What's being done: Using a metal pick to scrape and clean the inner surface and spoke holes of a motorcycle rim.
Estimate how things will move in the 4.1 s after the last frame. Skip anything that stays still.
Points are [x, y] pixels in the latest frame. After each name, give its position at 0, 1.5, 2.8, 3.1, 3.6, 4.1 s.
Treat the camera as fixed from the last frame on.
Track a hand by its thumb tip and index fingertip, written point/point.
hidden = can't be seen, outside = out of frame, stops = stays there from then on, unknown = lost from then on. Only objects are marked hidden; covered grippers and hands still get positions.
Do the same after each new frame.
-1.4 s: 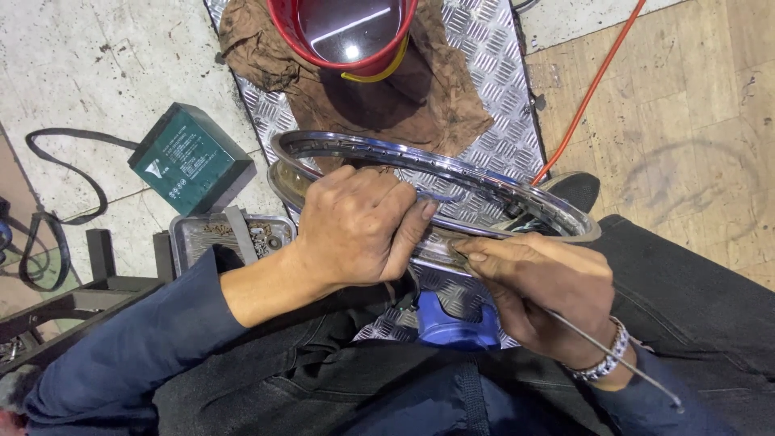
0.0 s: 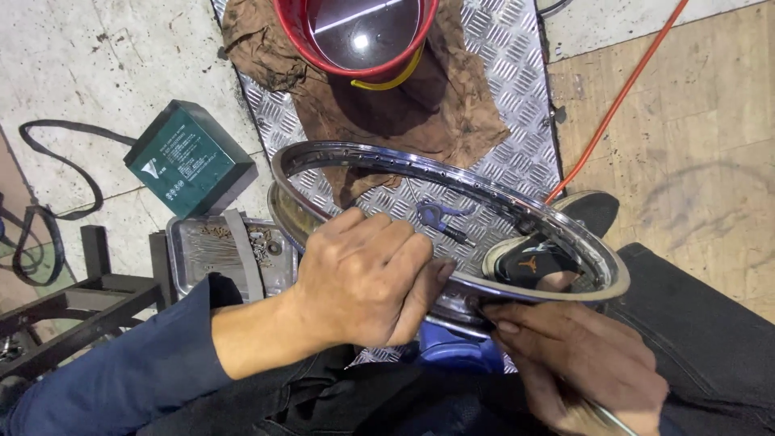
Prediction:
chrome motorcycle rim: [448, 233] [441, 243] [417, 242] [414, 238] [408, 231] [410, 229]
thin metal pick: [593, 406] [616, 418] outside [592, 435] outside outside
left hand: [439, 256]/[405, 272] [456, 251]/[411, 266] [460, 248]/[411, 250] [455, 250]/[409, 244] [443, 249]/[398, 247] [445, 250]/[399, 245]
right hand: [494, 326]/[496, 330] [497, 326]/[503, 322] [497, 358]/[493, 354] [479, 348]/[479, 346] [475, 349]/[456, 336] [470, 339]/[456, 334]

